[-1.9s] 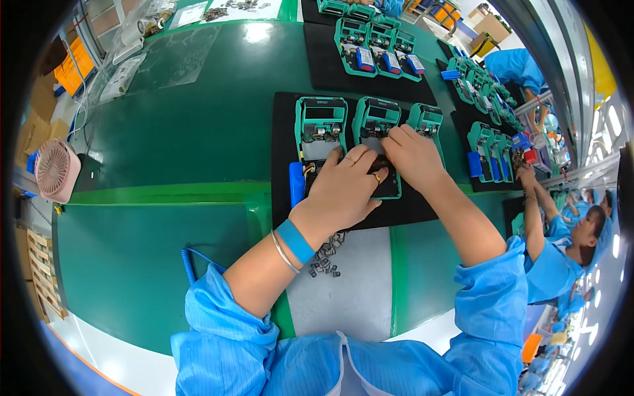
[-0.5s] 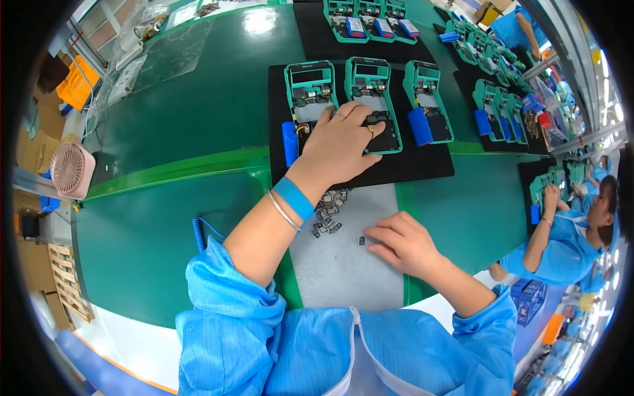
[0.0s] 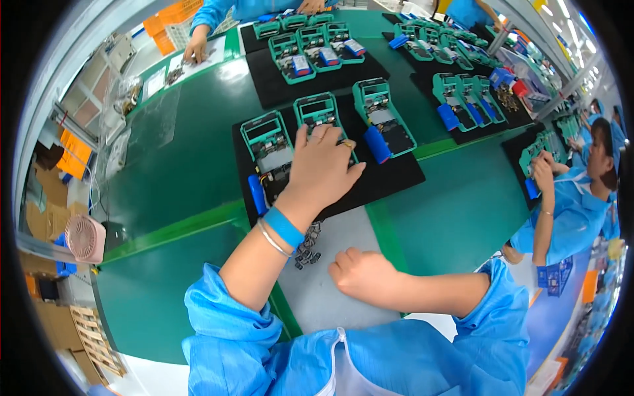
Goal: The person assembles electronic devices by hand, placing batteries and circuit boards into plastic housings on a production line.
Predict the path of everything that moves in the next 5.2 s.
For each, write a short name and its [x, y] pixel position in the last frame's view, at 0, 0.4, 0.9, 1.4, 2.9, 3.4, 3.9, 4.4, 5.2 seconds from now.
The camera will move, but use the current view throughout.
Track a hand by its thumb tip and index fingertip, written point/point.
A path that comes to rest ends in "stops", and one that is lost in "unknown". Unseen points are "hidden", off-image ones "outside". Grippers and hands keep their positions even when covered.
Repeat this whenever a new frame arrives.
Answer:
black tray with three green housings: [327, 158] [327, 158] [327, 158] [327, 158] [327, 158] [340, 166] [437, 214] [462, 203] [483, 190]
left hand: [360, 169]/[350, 147] [392, 162]/[389, 135] [383, 179]/[382, 149] [384, 177]/[383, 148] [250, 200]/[243, 186] [254, 209]/[239, 183] [390, 276]/[365, 230] [394, 273]/[396, 256] [272, 141]/[258, 123]
right hand: [347, 277]/[349, 274] [359, 270]/[360, 264] [388, 138]/[387, 134] [386, 137]/[385, 133] [419, 166]/[421, 158] [428, 189]/[429, 176] [474, 249]/[483, 237] [417, 261]/[422, 248] [386, 130]/[389, 110]

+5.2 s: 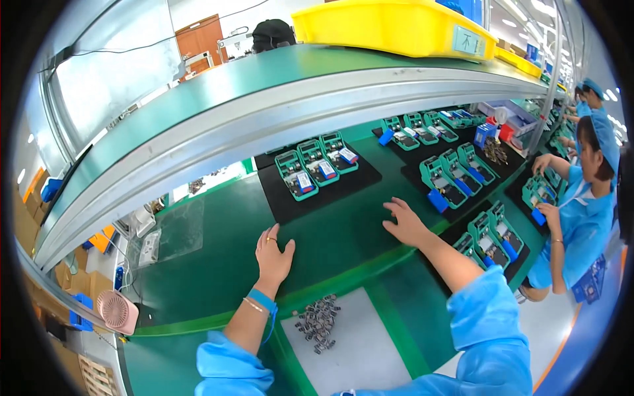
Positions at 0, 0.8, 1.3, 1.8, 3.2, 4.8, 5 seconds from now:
black tray with three green housings: [317, 175] [324, 198] [327, 262] stops
green plastic device housing: [296, 175] [296, 175] [296, 175] [296, 175] [300, 262] [307, 266] [310, 263]
blue battery pack: [304, 182] [304, 182] [304, 182] [304, 182] [315, 276] [285, 288] [290, 284]
left hand: [292, 248]/[278, 233] [283, 255]/[270, 233] [306, 342]/[287, 312] [373, 350]/[361, 313] [329, 295]/[323, 272] [331, 303]/[315, 280] [333, 302]/[320, 282]
right hand: [388, 226]/[388, 207] [381, 221]/[395, 203] [418, 268]/[420, 254] [413, 272]/[416, 254] [378, 337]/[366, 332] [376, 327]/[374, 325] [319, 268]/[315, 265]

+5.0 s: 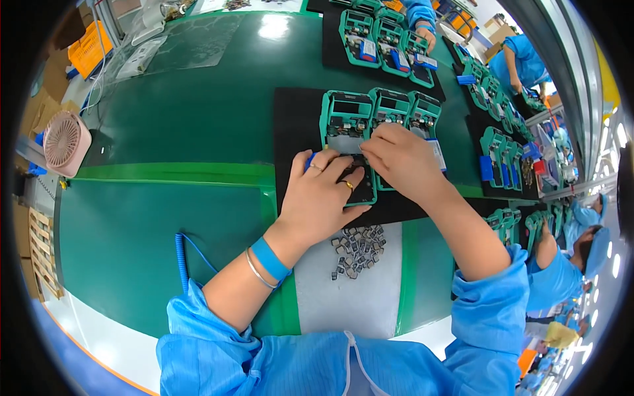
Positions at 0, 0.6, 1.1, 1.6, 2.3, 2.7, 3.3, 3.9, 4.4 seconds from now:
green plastic device housing: [348, 146] [346, 147] [346, 147] [348, 147] [344, 146] [346, 148] [315, 147] stops
blue battery pack: [310, 160] [312, 162] [312, 161] [313, 160] [310, 163] [308, 163] [294, 170] [280, 178] [280, 178]
blue battery pack: [406, 162] [406, 162] [406, 162] [406, 162] [406, 162] [406, 162] [406, 162] [401, 163] [354, 146]
left hand: [360, 207]/[360, 175] [360, 208]/[361, 176] [360, 208]/[359, 174] [361, 208]/[360, 174] [362, 209]/[359, 174] [359, 208]/[358, 173] [333, 207]/[340, 165] [400, 187]/[402, 154] [380, 196]/[388, 160]
right hand: [369, 158]/[369, 152] [367, 150]/[366, 145] [357, 145]/[359, 142] [367, 146]/[365, 140] [365, 167]/[356, 143] [357, 142]/[357, 137] [378, 267]/[376, 258] [380, 279]/[378, 272] [396, 252]/[397, 248]

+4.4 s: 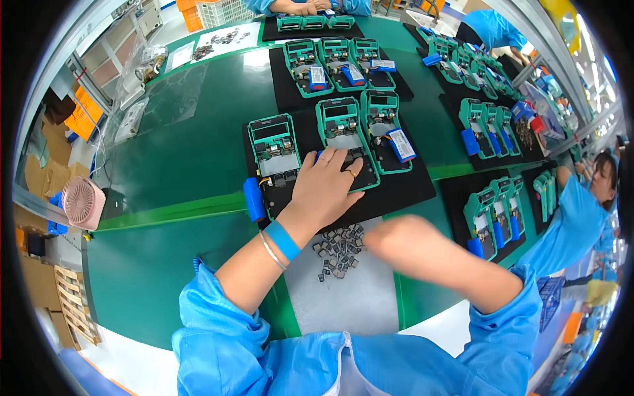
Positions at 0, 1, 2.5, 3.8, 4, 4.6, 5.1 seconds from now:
blue battery pack: [315, 156] [317, 164] [313, 180] stops
blue battery pack: [400, 146] [400, 146] [400, 146] [370, 151] [370, 156] [368, 157] [385, 162]
left hand: [360, 196]/[360, 160] [358, 204]/[357, 173] [382, 184]/[383, 152] [391, 186]/[395, 159] [391, 192]/[397, 165] [394, 193]/[397, 166] [395, 192]/[398, 160]
right hand: [382, 247]/[382, 243] [360, 155]/[356, 148] [382, 254]/[386, 250] [419, 171]/[419, 166] [407, 151]/[407, 148] [399, 148]/[399, 144] [400, 141]/[399, 134]

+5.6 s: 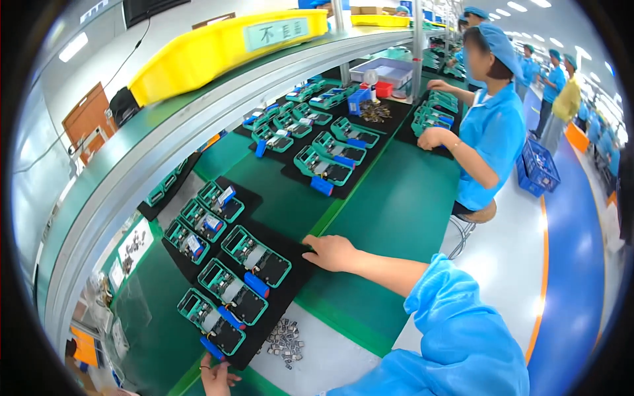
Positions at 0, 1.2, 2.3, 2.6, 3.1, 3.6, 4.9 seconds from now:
black tray with three green housings: [241, 292] [344, 269] [381, 221] [361, 236] stops
black tray with three green housings: [168, 185] [168, 185] [168, 185] [168, 185] [168, 185] [206, 213] [239, 282]
blue battery pack: [211, 347] [333, 325] [365, 268] [361, 270] [354, 274] stops
left hand: [222, 361]/[216, 349] [330, 350]/[329, 321] [210, 343]/[206, 329] [213, 340]/[210, 328] [192, 292]/[172, 284] [165, 253]/[163, 254] [221, 342]/[212, 335]
right hand: [308, 255]/[312, 244] [345, 342]/[331, 324] [392, 273]/[382, 251] [337, 276]/[326, 251] [246, 211]/[260, 186] [242, 178]/[250, 186] [298, 333]/[291, 329]

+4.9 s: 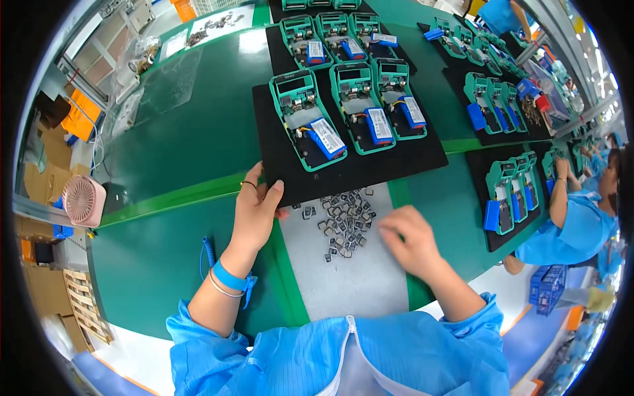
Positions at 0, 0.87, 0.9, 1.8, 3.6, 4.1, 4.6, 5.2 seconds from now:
blue battery pack: [326, 138] [338, 145] [338, 144] [287, 147] [282, 160] stops
left hand: [280, 180]/[264, 164] [346, 144]/[333, 110] [348, 148]/[336, 114] [331, 174]/[328, 150] unknown
right hand: [385, 229]/[385, 220] [378, 240]/[380, 236] [379, 241]/[380, 238] [335, 126]/[333, 123] [396, 199]/[382, 191] [399, 199]/[392, 192] [388, 206]/[387, 201] [417, 159]/[418, 156]

